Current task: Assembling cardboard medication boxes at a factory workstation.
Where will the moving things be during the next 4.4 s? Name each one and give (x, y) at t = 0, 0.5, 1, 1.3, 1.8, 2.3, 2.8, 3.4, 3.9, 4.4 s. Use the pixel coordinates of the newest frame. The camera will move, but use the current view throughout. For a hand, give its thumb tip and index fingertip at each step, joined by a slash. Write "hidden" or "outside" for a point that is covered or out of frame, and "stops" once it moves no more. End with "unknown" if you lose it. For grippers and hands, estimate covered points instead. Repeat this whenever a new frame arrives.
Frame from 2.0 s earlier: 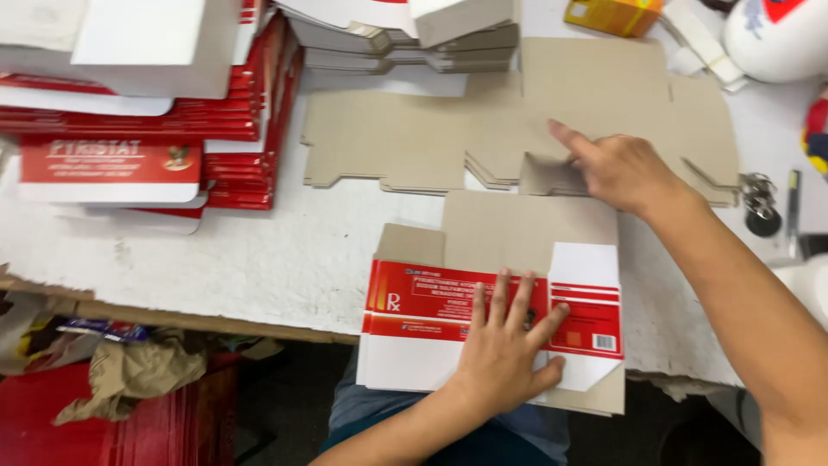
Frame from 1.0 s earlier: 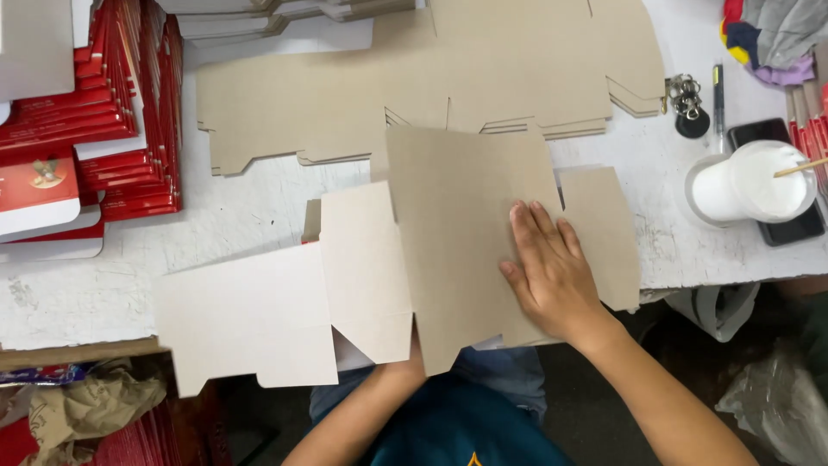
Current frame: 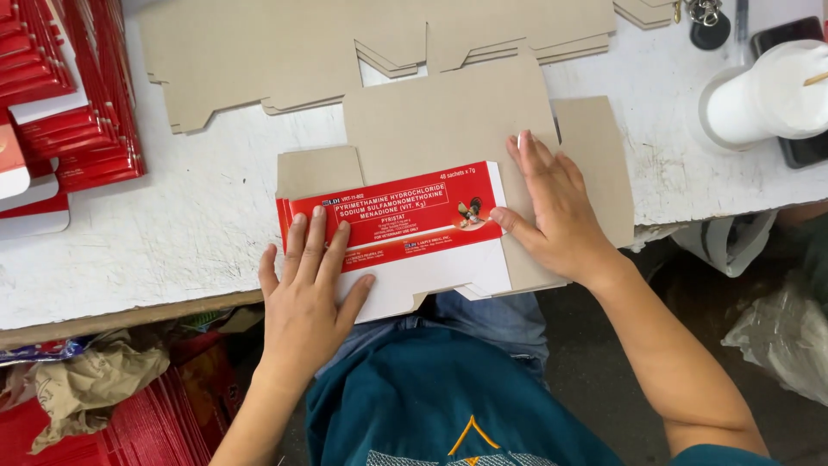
red and white medication box blank with brown back: (433, 201) (434, 201) (446, 200) (454, 199) (454, 200) (444, 195) (438, 201) (435, 200) (418, 204) (419, 203)
left hand: (369, 280)/(339, 225) (387, 271)/(350, 217) (452, 307)/(441, 196) (466, 306)/(439, 202) (464, 301)/(440, 202) (452, 295)/(443, 202) (451, 304)/(441, 212) stops
right hand: (496, 213)/(529, 129) (492, 220)/(519, 144) (554, 195)/(597, 112) (732, 138)/(807, 91) (752, 143)/(797, 112) (651, 203)/(632, 177) (511, 197)/(496, 184) (623, 211)/(597, 181) (510, 217)/(524, 154) (507, 220)/(522, 156)

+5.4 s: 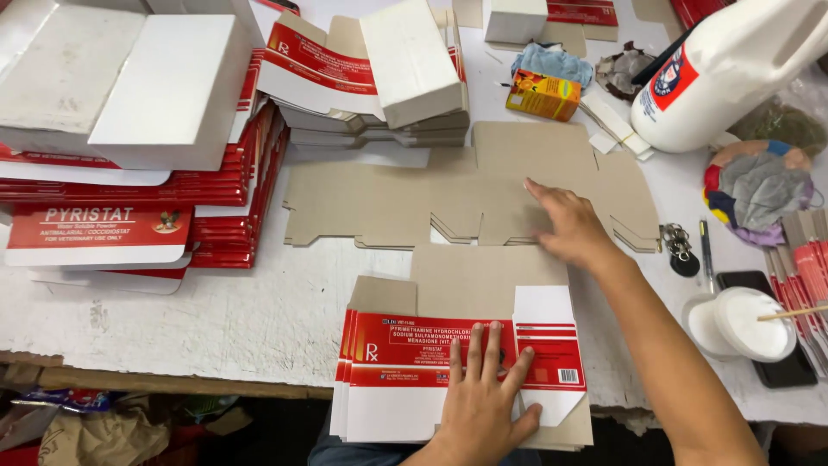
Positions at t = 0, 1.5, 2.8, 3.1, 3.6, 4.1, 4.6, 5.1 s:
red and white medication box blank with brown back: (481, 194) (425, 358) (470, 343) (475, 333) stops
left hand: (536, 409)/(525, 347) (528, 400)/(527, 365) (388, 389)/(381, 337) (404, 395)/(383, 332) (403, 397)/(382, 334) (464, 418)/(464, 308) (454, 426)/(454, 320) (455, 420)/(453, 330)
right hand: (534, 235)/(528, 179) (530, 362)/(537, 309) (523, 356)/(559, 297) (520, 351)/(559, 291) (520, 354)/(558, 292) (519, 355)/(557, 293) (541, 353)/(572, 288) (554, 346)/(537, 320)

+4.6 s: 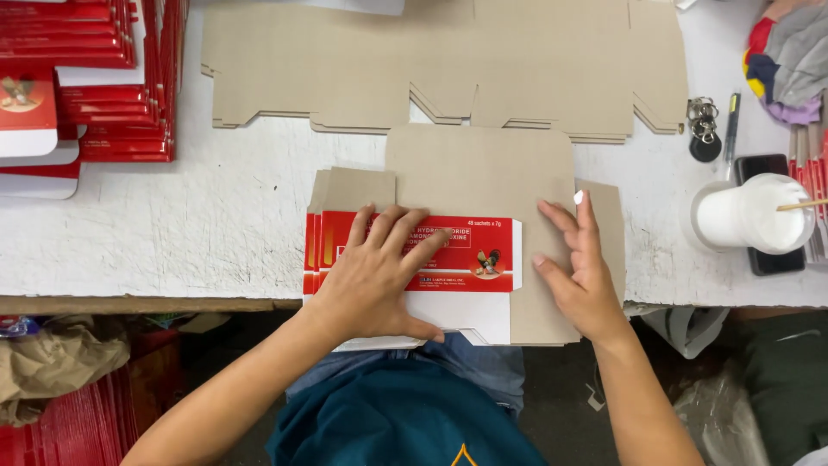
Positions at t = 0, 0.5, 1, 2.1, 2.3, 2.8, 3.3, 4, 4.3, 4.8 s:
red and white medication box blank with brown back: (459, 58) (459, 58) (459, 58) (459, 58) (459, 58) (459, 58) (459, 58) (459, 58) (459, 58) (502, 23)
left hand: (438, 341)/(441, 229) (440, 335)/(439, 239) (442, 337)/(440, 242) (436, 339)/(437, 243) (437, 340)/(436, 243) (438, 352)/(436, 240) (378, 302)/(343, 233) (520, 318)/(519, 250) (518, 322)/(517, 256) (522, 322)/(521, 257)
right hand: (536, 260)/(584, 187) (551, 253)/(537, 224) (544, 248)/(523, 225) (530, 267)/(557, 215) (529, 269)/(561, 215) (526, 271)/(559, 216) (526, 276)/(561, 221) (550, 160)/(563, 94) (504, 135)/(505, 34) (595, 81)/(597, 23)

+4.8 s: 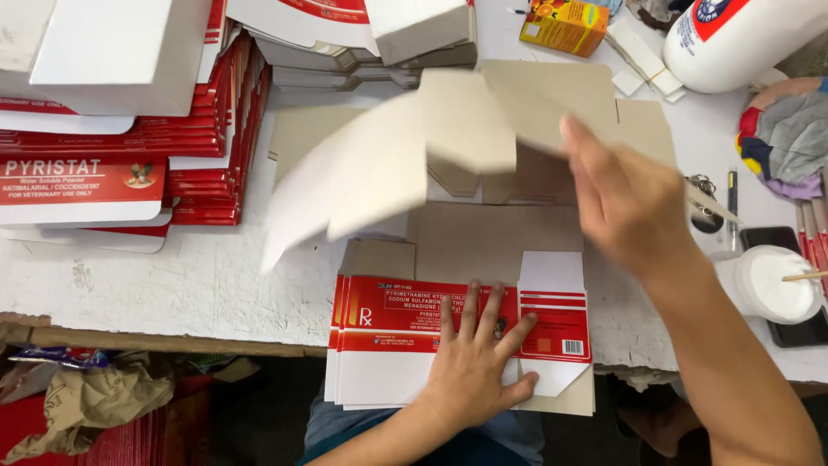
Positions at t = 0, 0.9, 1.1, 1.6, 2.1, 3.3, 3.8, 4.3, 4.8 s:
red and white medication box blank with brown back: (498, 129) (428, 323) (484, 314) (481, 300) (482, 299) (480, 306) (484, 302) (469, 299) (470, 300)
right hand: (576, 170)/(567, 131) (526, 324)/(551, 271) (528, 325)/(559, 268) (524, 324)/(567, 257) (520, 323)/(561, 258) (555, 319)/(531, 298) (655, 350)/(638, 317) (541, 329)/(559, 280) (536, 333)/(562, 282)

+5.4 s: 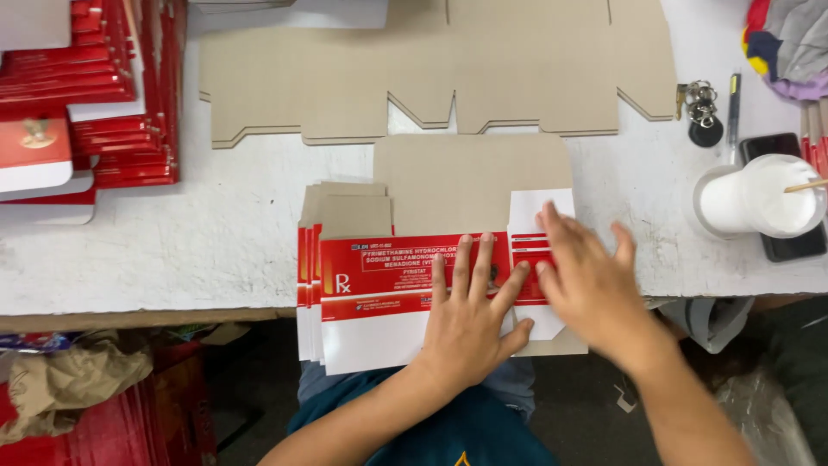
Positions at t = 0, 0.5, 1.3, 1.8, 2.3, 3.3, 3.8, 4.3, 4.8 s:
red and white medication box blank with brown back: (450, 67) (450, 67) (409, 280) (428, 273) (435, 268) (457, 254) (482, 255) (487, 250) (475, 252)
left hand: (529, 325)/(523, 264) (529, 329)/(521, 267) (526, 331)/(526, 295) (515, 314)/(519, 288) (412, 340)/(412, 307) (386, 313)/(363, 261) (470, 362)/(471, 251) (476, 362)/(466, 250) (467, 351)/(472, 257)
right hand: (542, 261)/(552, 199) (509, 128)/(488, 58) (517, 325)/(497, 279) (517, 276)/(535, 219) (513, 268)/(539, 210) (504, 276)/(548, 203) (647, 234)/(703, 185) (724, 226)/(770, 212) (754, 261)/(749, 231)

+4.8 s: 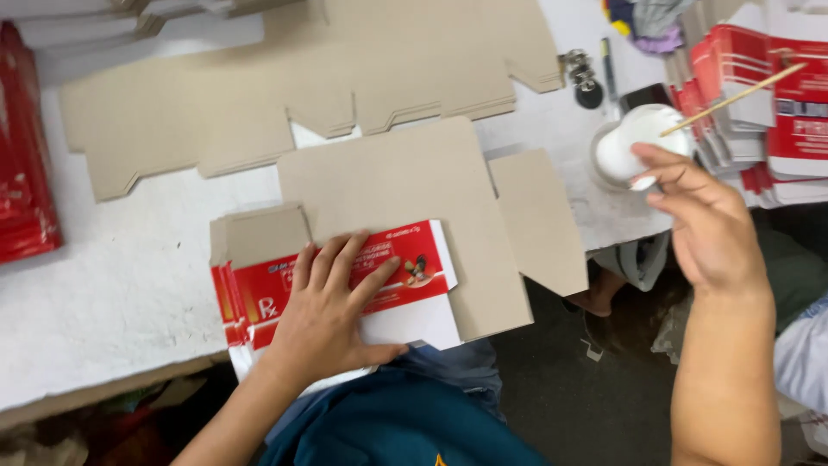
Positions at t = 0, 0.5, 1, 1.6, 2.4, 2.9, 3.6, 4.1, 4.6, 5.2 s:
red and white medication box blank with brown back: (391, 249) (378, 254) (378, 254) (361, 257) (360, 257) (364, 265) (364, 265) (364, 265) hidden hidden
red and white medication box blank with brown back: (336, 71) (336, 71) (336, 71) (336, 71) (336, 71) (336, 71) (339, 45) (327, 261) (356, 262) (373, 252)
left hand: (404, 349)/(390, 254) (402, 356)/(388, 264) (404, 354)/(389, 264) (399, 356)/(388, 264) (406, 366)/(390, 266) (465, 306)/(451, 245) (469, 306)/(449, 246) (472, 310)/(452, 252) (441, 297)/(441, 275) (285, 338)/(262, 285)
right hand: (648, 203)/(638, 175) (460, 243)/(438, 232) (484, 287)/(452, 277) (493, 261)/(488, 204) (455, 258)/(457, 203) (461, 246)/(458, 178) (421, 85)/(370, 54) (446, 311)/(407, 280) (439, 268)/(443, 207) (450, 246)/(468, 179)

